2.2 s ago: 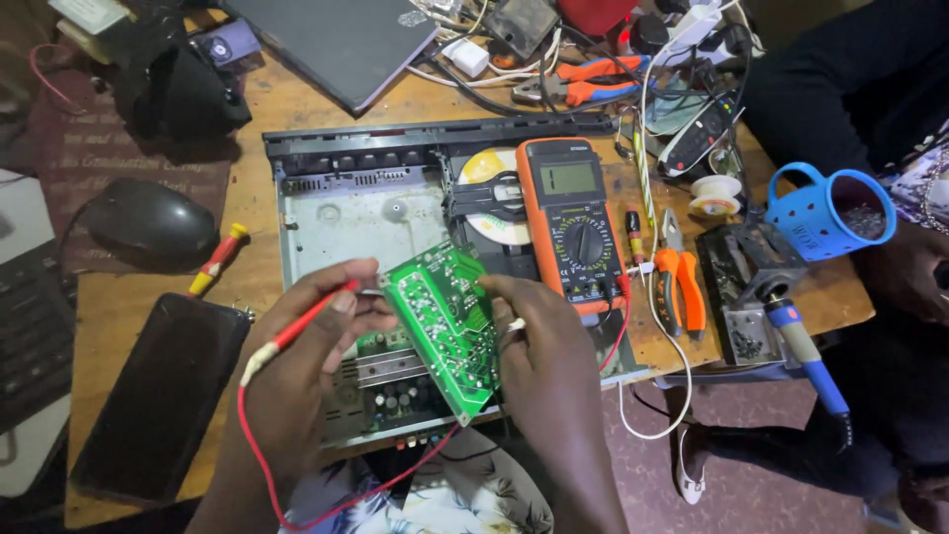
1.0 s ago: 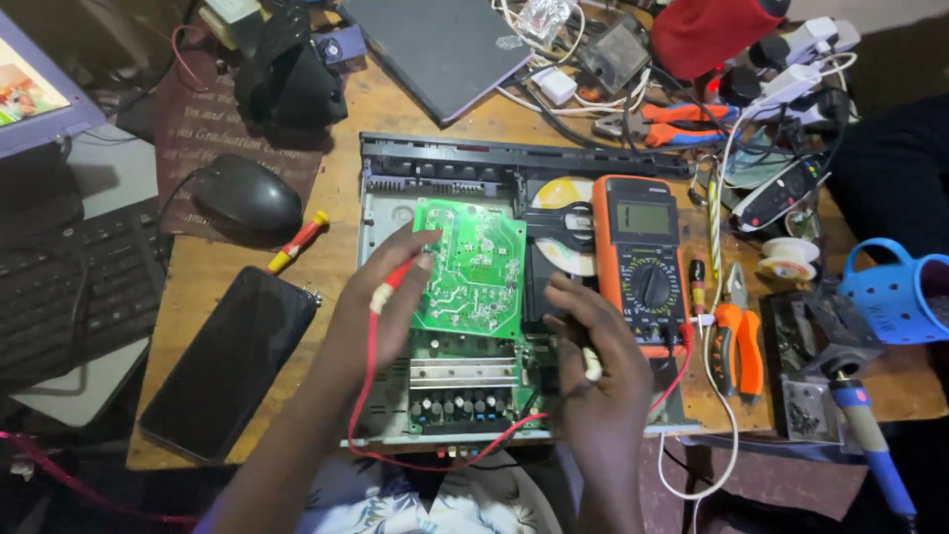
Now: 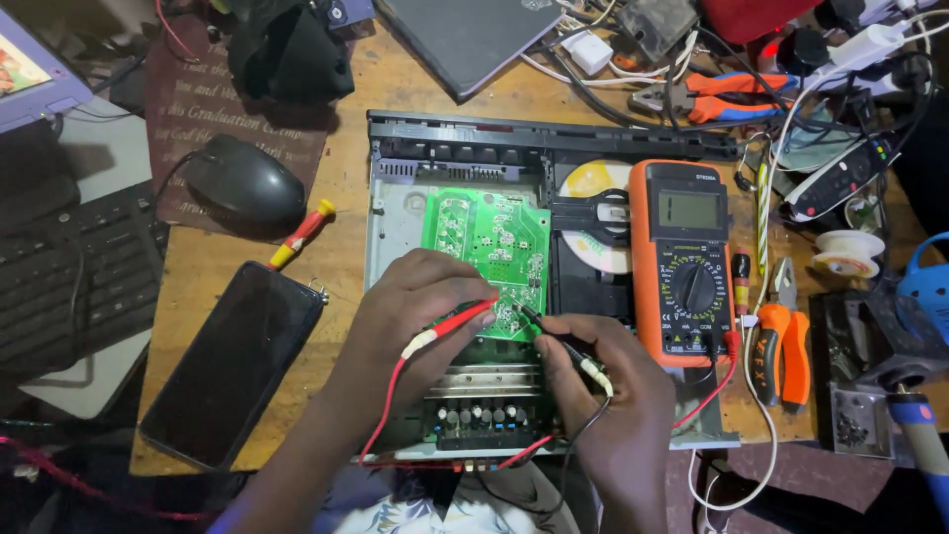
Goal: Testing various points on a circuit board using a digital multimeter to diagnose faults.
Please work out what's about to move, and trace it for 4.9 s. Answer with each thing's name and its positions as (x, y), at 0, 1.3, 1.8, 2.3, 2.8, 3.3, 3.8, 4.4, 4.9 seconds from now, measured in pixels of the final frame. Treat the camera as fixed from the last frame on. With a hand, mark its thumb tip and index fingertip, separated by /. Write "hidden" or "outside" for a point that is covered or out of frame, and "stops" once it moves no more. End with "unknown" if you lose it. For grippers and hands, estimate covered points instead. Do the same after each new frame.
black multimeter probe: (568, 346) (567, 347) (566, 346) (565, 345) (565, 345) (575, 348) (580, 356) (587, 362) (585, 362)
left hand: (492, 315)/(496, 299) (498, 317)/(499, 301) (496, 316)/(495, 300) (497, 317)/(499, 300) (497, 316)/(497, 302) (498, 316)/(498, 303) (499, 323)/(502, 307) (506, 332)/(510, 319) (507, 334)/(510, 321)
right hand: (543, 339)/(541, 329) (548, 339)/(546, 329) (547, 339)/(545, 326) (548, 338)/(544, 327) (549, 338)/(546, 328) (558, 340)/(552, 328) (563, 342)/(559, 340) (568, 348)/(563, 347) (568, 351)/(565, 350)

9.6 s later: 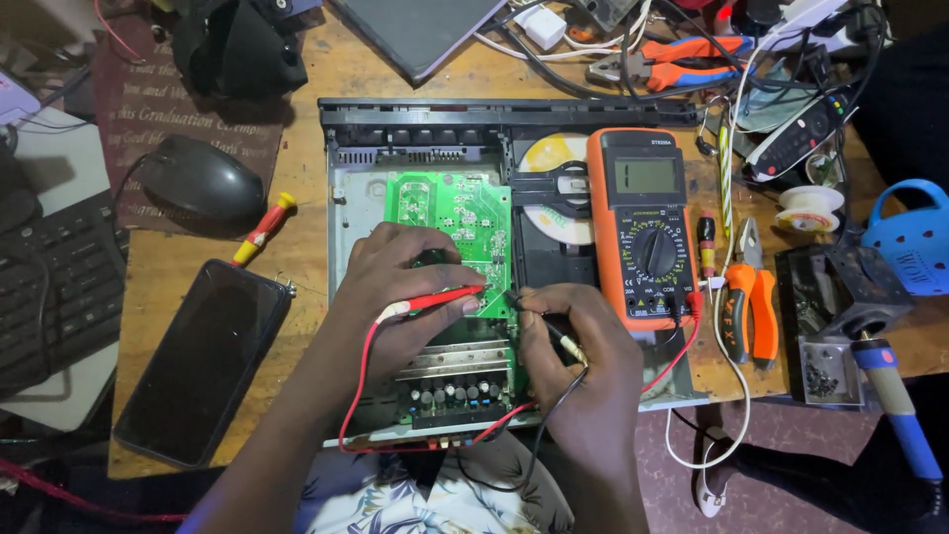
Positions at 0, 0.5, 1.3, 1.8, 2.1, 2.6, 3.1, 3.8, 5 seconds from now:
right hand: (533, 316)/(522, 313) (538, 310)/(531, 304) (533, 314)/(525, 306) (532, 313)/(525, 307) (534, 314)/(526, 309) (535, 307)/(533, 295) stops

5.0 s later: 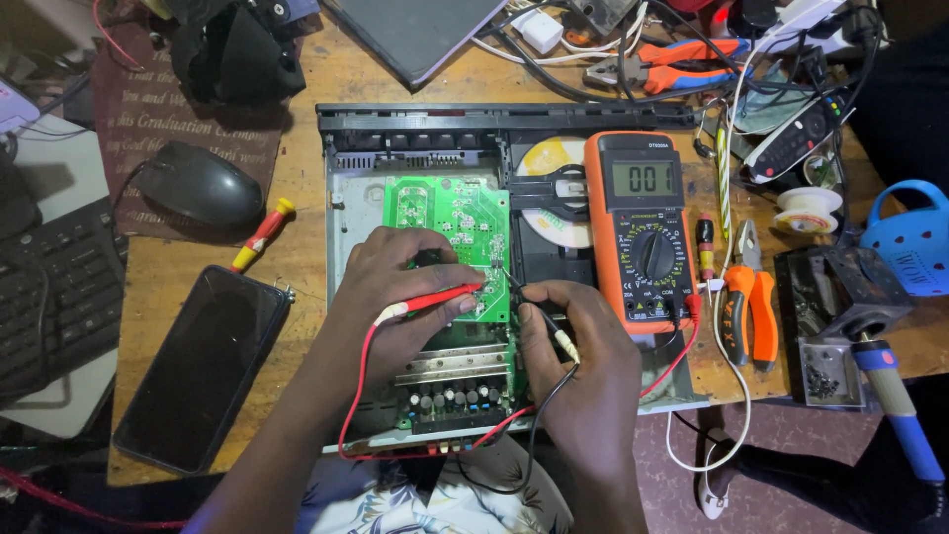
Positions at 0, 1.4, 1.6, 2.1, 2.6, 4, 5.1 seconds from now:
red multimeter probe: (432, 300) (426, 297) (427, 298) (429, 283) (436, 269) (433, 258) (443, 265)
black multimeter probe: (546, 317) (557, 255) (557, 257) (555, 258) (545, 262) stops
left hand: (473, 303)/(483, 285) (464, 299)/(476, 282) (469, 299)/(478, 282) (469, 285)/(477, 263) (477, 274)/(482, 254) (469, 254)/(483, 241) (477, 261)/(485, 248)
right hand: (529, 309)/(528, 296) (534, 249)/(536, 245) (534, 251)/(533, 247) (532, 250)/(534, 251) (522, 254)/(523, 255) stops

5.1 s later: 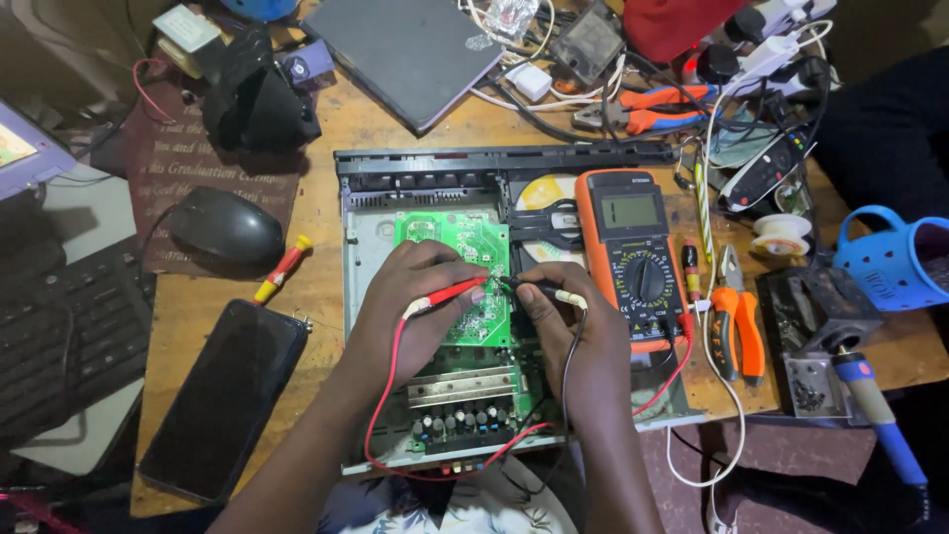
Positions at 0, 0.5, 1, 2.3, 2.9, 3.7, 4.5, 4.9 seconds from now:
green circuit board: (452, 279) (448, 277) (450, 282) (489, 260) (481, 253) stops
red multimeter probe: (449, 292) (385, 267) (383, 273) (363, 265) (468, 297) (484, 286) stops
black multimeter probe: (543, 289) (548, 297) (540, 308) (569, 338) (595, 320) (583, 323) stops
left hand: (480, 288)/(488, 276) (429, 254)/(428, 233) (423, 260)/(428, 248) (406, 254)/(419, 242) (498, 290)/(515, 282) (517, 291)/(519, 275) (515, 292)/(517, 278) (516, 296)/(521, 283)
right hand: (523, 284)/(523, 278) (528, 292)/(522, 280) (522, 301)/(510, 281) (550, 320)/(546, 312) (578, 312)/(571, 293) (570, 312)/(564, 309) stops

